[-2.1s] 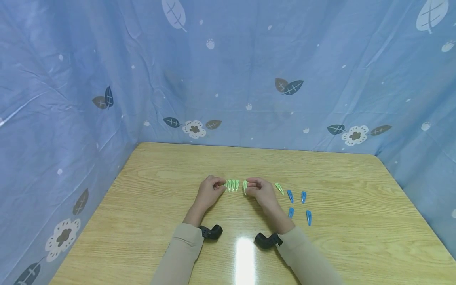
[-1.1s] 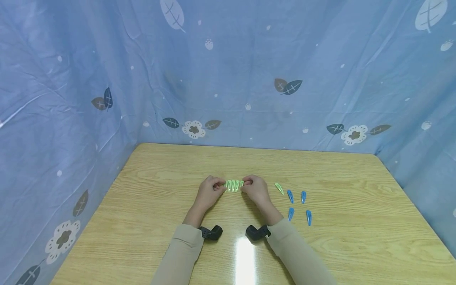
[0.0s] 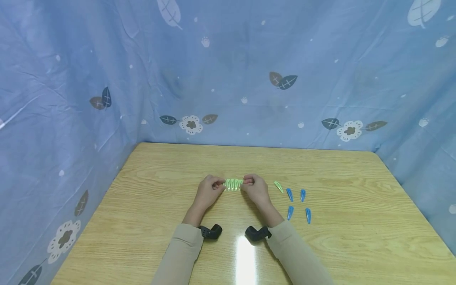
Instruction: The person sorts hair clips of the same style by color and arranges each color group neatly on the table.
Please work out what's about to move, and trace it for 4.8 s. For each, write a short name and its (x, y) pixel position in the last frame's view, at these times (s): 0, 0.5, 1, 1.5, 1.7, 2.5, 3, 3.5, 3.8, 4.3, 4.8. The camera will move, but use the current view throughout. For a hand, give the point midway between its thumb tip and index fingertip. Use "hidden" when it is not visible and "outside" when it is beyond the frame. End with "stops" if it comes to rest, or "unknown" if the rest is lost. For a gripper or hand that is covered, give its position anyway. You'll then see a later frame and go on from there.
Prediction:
light green snap hair clip: (279, 187) (279, 187) (279, 187) (279, 187) (279, 187) (276, 182) (276, 180) (276, 178) (273, 179) (258, 182) (246, 182)
right hand: (243, 183) (246, 180) (262, 176) (277, 177) (279, 178) (279, 179) (279, 177) (278, 176) (274, 177) (260, 180) (247, 181)

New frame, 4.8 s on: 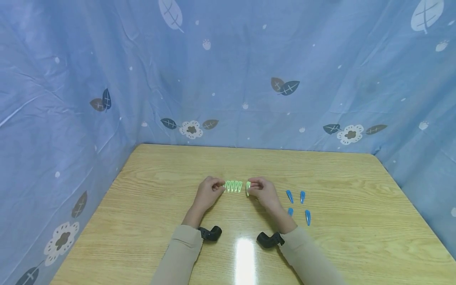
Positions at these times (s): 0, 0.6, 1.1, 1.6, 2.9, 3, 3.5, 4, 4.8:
left hand: (226, 187) (226, 187) (226, 187) (226, 186) (274, 198) (283, 202) (297, 211) (296, 212) (292, 209)
right hand: (249, 187) (246, 185) (246, 186) (249, 185) (315, 210) (318, 212) (317, 216) (312, 216) (312, 218)

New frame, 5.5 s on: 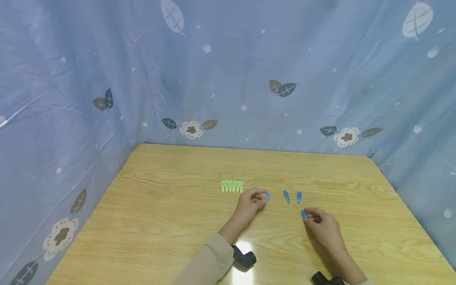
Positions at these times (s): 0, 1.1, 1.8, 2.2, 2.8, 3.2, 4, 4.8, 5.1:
blue snap hair clip: (267, 197) (222, 196) stops
blue snap hair clip: (304, 215) (304, 214) (304, 215) (303, 215) (290, 212) (258, 205) (230, 198) stops
left hand: (269, 199) (223, 197) (222, 197) (223, 200) stops
right hand: (307, 218) (307, 217) (307, 218) (306, 217) (292, 212) (260, 205) (232, 199) (229, 199) (228, 198)

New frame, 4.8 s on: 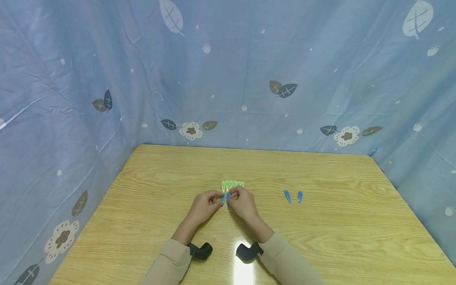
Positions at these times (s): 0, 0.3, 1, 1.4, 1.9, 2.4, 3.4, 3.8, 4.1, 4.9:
blue snap hair clip: (300, 196) (300, 196) (300, 196) (300, 196) (300, 196) (300, 196) (300, 194) (303, 193) (299, 192) (273, 196)
right hand: (230, 199) (229, 198) (229, 198) (234, 195) (258, 191) (292, 190) (303, 195) (305, 195) (302, 191) (276, 195)

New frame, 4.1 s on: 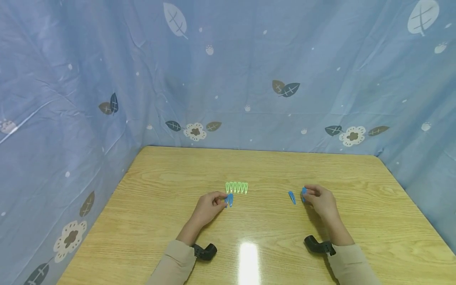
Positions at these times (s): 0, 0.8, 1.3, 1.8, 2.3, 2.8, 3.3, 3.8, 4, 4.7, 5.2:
blue snap hair clip: (304, 193) (277, 197) (253, 202) (239, 201) stops
right hand: (307, 192) (280, 196) (255, 201) (241, 199) (238, 199) (237, 199) (239, 198) (250, 195) (256, 194) (293, 190) (296, 192)

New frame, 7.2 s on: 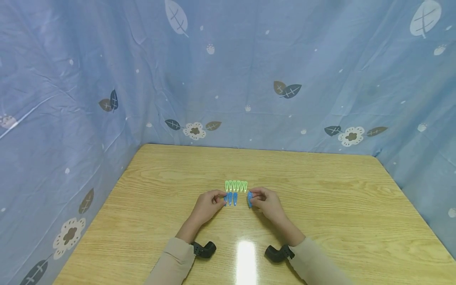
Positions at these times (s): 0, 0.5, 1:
blue snap hair clip: (249, 199) (241, 198) (240, 198)
right hand: (251, 197) (242, 197) (242, 198)

